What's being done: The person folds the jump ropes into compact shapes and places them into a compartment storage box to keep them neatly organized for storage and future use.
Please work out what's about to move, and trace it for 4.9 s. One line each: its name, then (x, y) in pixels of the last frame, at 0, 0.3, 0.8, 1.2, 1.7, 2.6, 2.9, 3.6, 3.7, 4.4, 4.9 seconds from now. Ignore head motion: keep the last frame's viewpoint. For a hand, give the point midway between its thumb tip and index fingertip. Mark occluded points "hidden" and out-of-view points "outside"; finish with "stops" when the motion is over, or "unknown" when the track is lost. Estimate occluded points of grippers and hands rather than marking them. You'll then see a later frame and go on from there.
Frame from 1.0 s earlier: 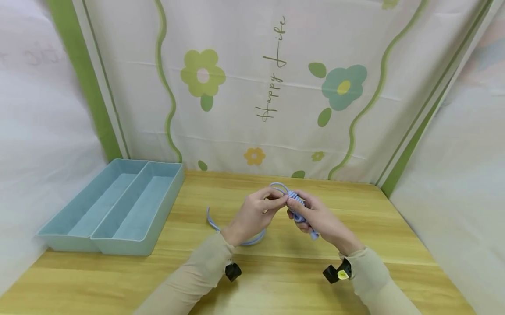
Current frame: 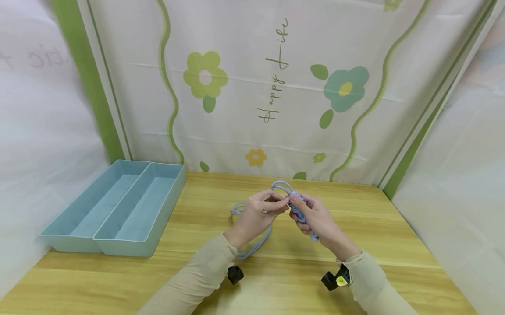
light blue jump rope: (297, 207) (299, 207) (300, 207) (301, 207) (301, 207) (300, 211) (303, 213) (301, 225) (301, 227) (295, 228) (292, 227)
left hand: (288, 207) (288, 207) (287, 205) (287, 204) (285, 206) (284, 216) (279, 218) (273, 222) (274, 221) (287, 221) (292, 225)
right hand: (289, 202) (291, 202) (295, 200) (296, 200) (296, 203) (294, 207) (297, 209) (290, 220) (289, 222) (287, 236) (279, 224)

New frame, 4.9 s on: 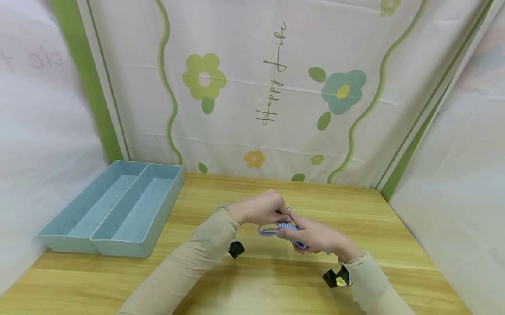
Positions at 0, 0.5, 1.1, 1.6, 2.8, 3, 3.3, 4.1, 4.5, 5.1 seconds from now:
light blue jump rope: (289, 227) (290, 221) (297, 205) (299, 204) (299, 209) (300, 209) (303, 206) stops
left hand: (289, 226) (289, 218) (290, 202) (288, 201) (290, 204) (291, 205) (291, 204) (289, 201) (289, 205) (288, 209)
right hand: (277, 225) (278, 225) (285, 206) (289, 203) (293, 202) (293, 201) (297, 198) stops

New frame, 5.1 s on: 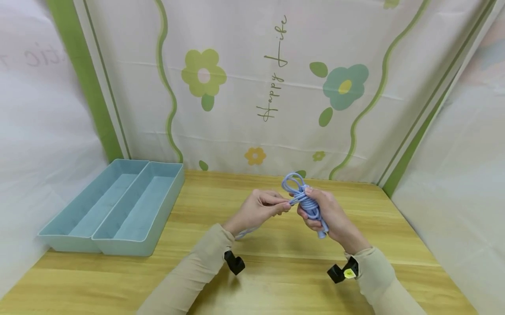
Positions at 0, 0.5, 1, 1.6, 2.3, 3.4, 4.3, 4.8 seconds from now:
light blue jump rope: (309, 205) (310, 207) (304, 222) (292, 223) (290, 221) (308, 197) stops
left hand: (290, 207) (286, 213) (280, 214) (284, 218) (286, 213) (297, 202) (293, 197) (294, 199)
right hand: (301, 198) (303, 203) (298, 220) (284, 234) (280, 229) (299, 194) (298, 190) (300, 187)

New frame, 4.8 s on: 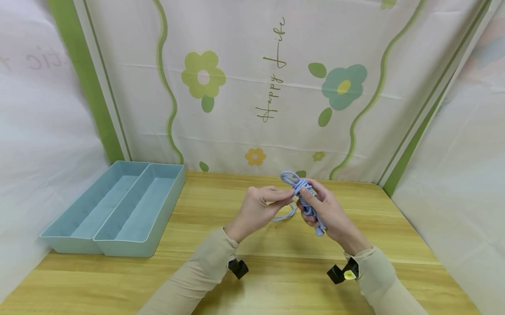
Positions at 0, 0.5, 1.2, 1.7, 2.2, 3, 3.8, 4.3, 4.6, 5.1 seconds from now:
light blue jump rope: (306, 196) (307, 197) (308, 199) (309, 199) (309, 202) (308, 214) (292, 217) (293, 214) (300, 209) (304, 197)
left hand: (293, 199) (297, 203) (293, 200) (290, 206) (284, 208) (281, 201) (288, 207) (293, 207) (294, 207) (292, 200)
right hand: (299, 187) (298, 188) (301, 190) (304, 189) (303, 193) (301, 209) (279, 220) (279, 211) (287, 211) (297, 197)

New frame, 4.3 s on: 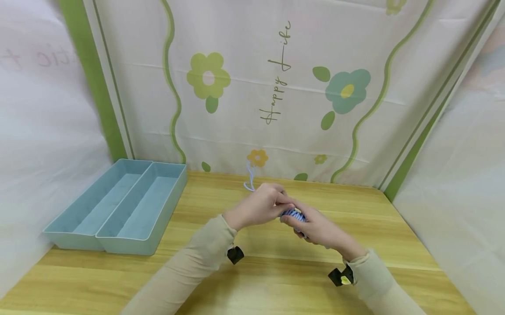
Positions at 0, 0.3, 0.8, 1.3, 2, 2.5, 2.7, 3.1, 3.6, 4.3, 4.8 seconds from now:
light blue jump rope: (295, 215) (303, 211) (307, 199) (309, 200) (310, 200) (311, 201) (313, 201) (314, 203) (315, 204) (317, 204) (314, 211)
left hand: (296, 208) (296, 209) (294, 202) (297, 201) (302, 205) (300, 204) (300, 204) (298, 211) (295, 216) (290, 214) (286, 211)
right hand: (281, 212) (289, 212) (299, 199) (302, 196) (302, 197) (306, 195) (308, 194) (310, 195) (311, 198) (314, 196) (307, 205)

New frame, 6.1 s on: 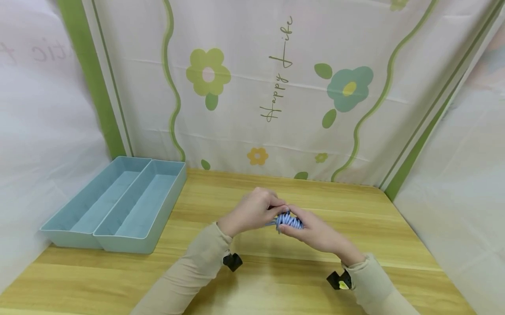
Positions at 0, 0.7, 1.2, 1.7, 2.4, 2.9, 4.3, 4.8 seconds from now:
light blue jump rope: (290, 221) (303, 206) (310, 196) (310, 197) (310, 200) (313, 200) (298, 218) (288, 225)
left hand: (289, 212) (295, 208) (297, 201) (300, 203) (302, 207) (299, 205) (281, 216) (284, 218)
right hand: (278, 222) (289, 204) (301, 192) (304, 189) (304, 195) (311, 193) (291, 213) (280, 217)

